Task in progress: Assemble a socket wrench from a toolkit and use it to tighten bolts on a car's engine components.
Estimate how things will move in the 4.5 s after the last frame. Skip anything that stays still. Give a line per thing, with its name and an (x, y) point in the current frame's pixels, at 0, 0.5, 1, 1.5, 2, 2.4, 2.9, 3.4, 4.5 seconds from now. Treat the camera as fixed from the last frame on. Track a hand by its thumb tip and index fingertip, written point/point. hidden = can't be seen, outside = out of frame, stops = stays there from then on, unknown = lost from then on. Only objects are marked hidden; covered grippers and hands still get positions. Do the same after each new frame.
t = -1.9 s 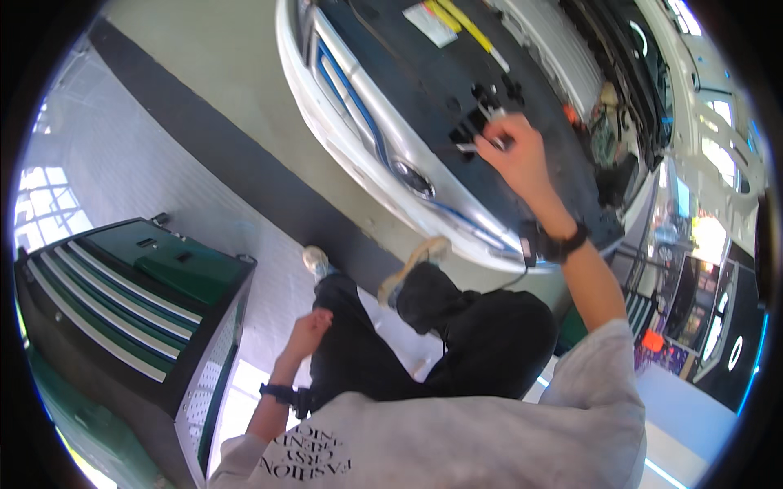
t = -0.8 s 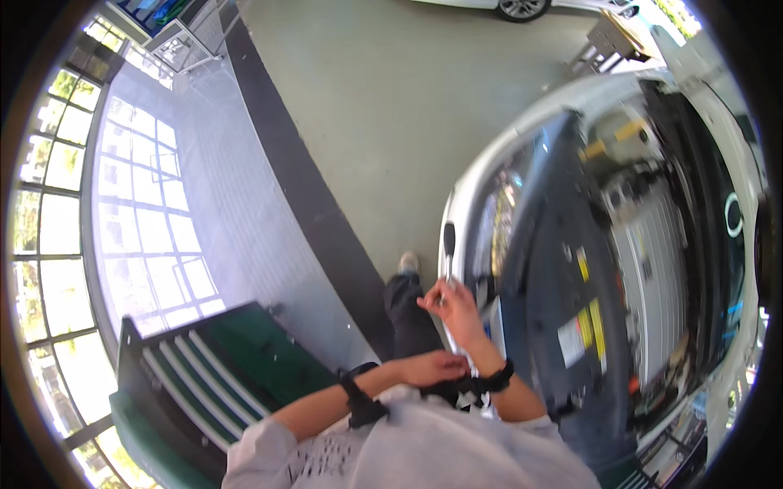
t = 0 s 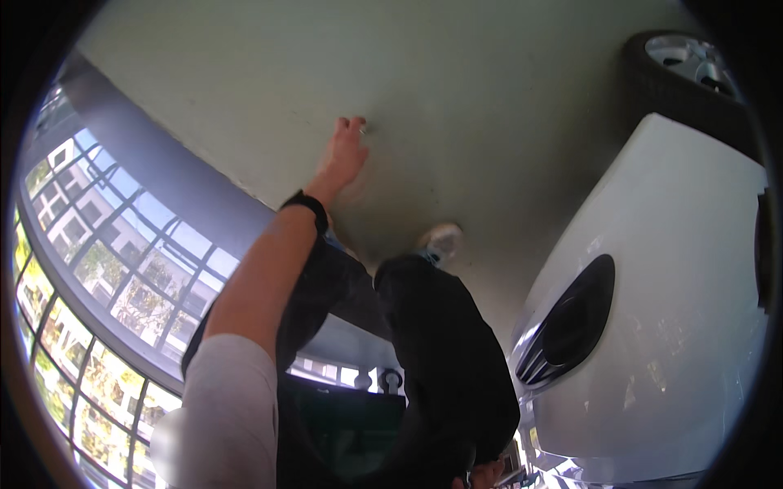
ratchet socket wrench with black handle: outside (391, 447) outside outside outside outside (621, 447) stops
small silver bolt: (363, 127) hidden hidden hidden hidden (628, 457) (655, 441) (677, 425) (680, 423)
left hand: (357, 141)/(356, 126) (373, 225)/(367, 223) (526, 477)/(533, 455) outside (563, 477)/(566, 471) (609, 464)/(612, 460) (665, 440)/(670, 437) (676, 426)/(680, 422) (677, 426)/(681, 422)
right hand: (447, 476)/(462, 467) (389, 474)/(396, 462) outside outside outside outside (624, 446)/(633, 439) (628, 436)/(630, 434) (631, 437)/(631, 438)

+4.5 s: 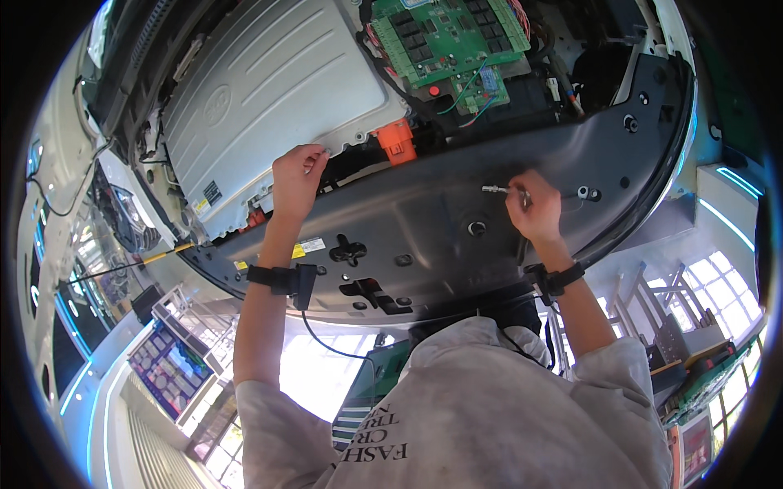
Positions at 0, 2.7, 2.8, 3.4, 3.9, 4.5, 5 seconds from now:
ratchet socket wrench with black handle: (524, 222) hidden (522, 222) (523, 222) (517, 221) (523, 212) (529, 206)
small silver bolt: (325, 153) (313, 164) (313, 164) (329, 150) hidden hidden hidden
left hand: (327, 160)/(325, 152) (325, 155)/(323, 147) (327, 155)/(327, 146) (330, 150)/(325, 150) (325, 154)/(323, 150) (346, 153)/(346, 149) (339, 144)/(341, 138)

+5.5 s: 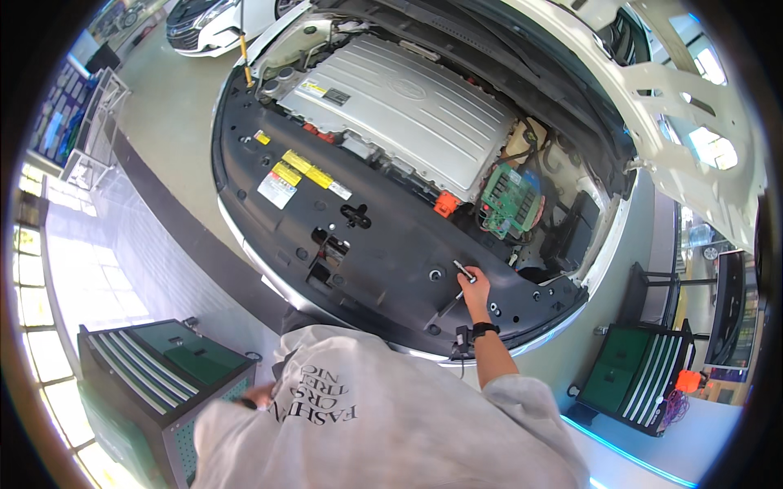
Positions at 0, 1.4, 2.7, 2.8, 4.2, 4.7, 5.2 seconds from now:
ratchet socket wrench with black handle: (460, 293) (429, 197) (412, 188) (413, 188) (415, 158) (412, 161) (422, 161)
left hand: (277, 394)/(278, 396) (260, 163)/(242, 158) stops
right hand: (461, 272)/(465, 267) (419, 196)/(427, 199) (419, 158)/(419, 164) (420, 159)/(421, 165) (409, 163)/(409, 160) (412, 162)/(410, 159) (420, 161)/(419, 154)

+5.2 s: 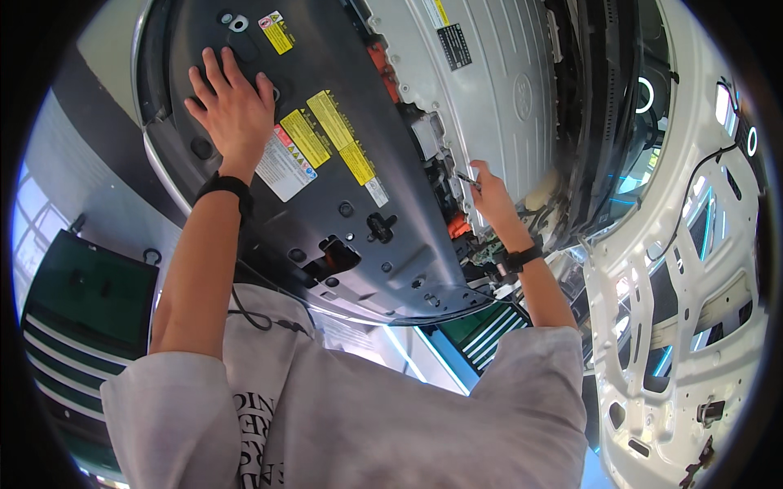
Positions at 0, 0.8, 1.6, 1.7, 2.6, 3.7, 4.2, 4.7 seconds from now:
ratchet socket wrench with black handle: (475, 187) (471, 211) (487, 194) (475, 201) (491, 197) (473, 228) (483, 217) (489, 212)
right hand: (473, 188)/(475, 172) (484, 188)/(480, 193) (482, 195)/(486, 195) (477, 197)/(473, 209) (488, 199)/(495, 184) (469, 241)/(468, 220) (475, 219)/(487, 205) (483, 213)/(485, 208)

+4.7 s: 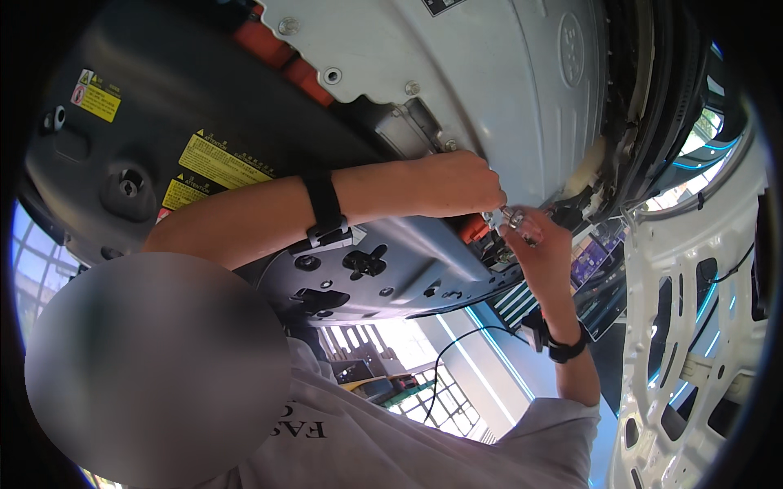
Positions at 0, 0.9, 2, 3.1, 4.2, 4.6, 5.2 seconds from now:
ratchet socket wrench with black handle: (515, 224) (519, 226) hidden hidden (467, 238) (516, 197) (515, 192)
left hand: (478, 201)/(478, 197) (481, 216)/(488, 210) (498, 215)/(499, 211) (502, 217)/(508, 203) (484, 155)/(508, 137) (476, 159)/(478, 154) (484, 156)/(493, 151)
right hand: (507, 226)/(510, 217) (539, 227)/(530, 212) (498, 215)/(499, 187) (503, 215)/(497, 188) (498, 202)/(486, 204) (503, 203)/(504, 184) (510, 189)/(504, 176)

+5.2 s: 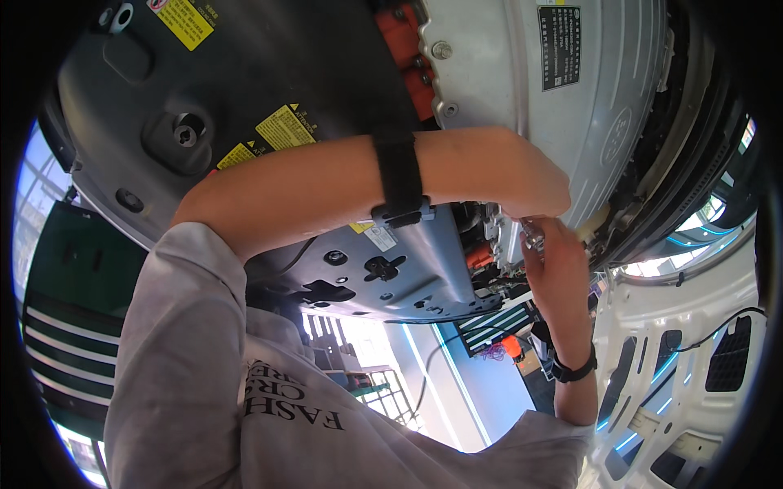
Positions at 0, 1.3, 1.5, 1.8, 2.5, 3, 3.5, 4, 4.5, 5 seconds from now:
ratchet socket wrench with black handle: (536, 244) (549, 238) (497, 272) (527, 257) (494, 269) (499, 267) (504, 271) (537, 251) (523, 264) (503, 272)
left hand: (519, 206)/(527, 204) (515, 210)/(515, 204) (516, 212)/(520, 210) (511, 212)/(523, 213) (515, 216)/(515, 209) (522, 224)/(520, 220) (527, 225)/(517, 210) (526, 222)/(517, 209) (519, 224)/(516, 212) (514, 222)/(512, 207)
right hand: (532, 241)/(531, 228) (549, 239)/(554, 224) (476, 288)/(476, 277) (512, 265)/(518, 250) (481, 302)/(491, 268) (494, 294)/(505, 258) (509, 285)/(519, 253) (530, 277)/(530, 246) (506, 288)/(511, 258) (489, 292)/(497, 263)

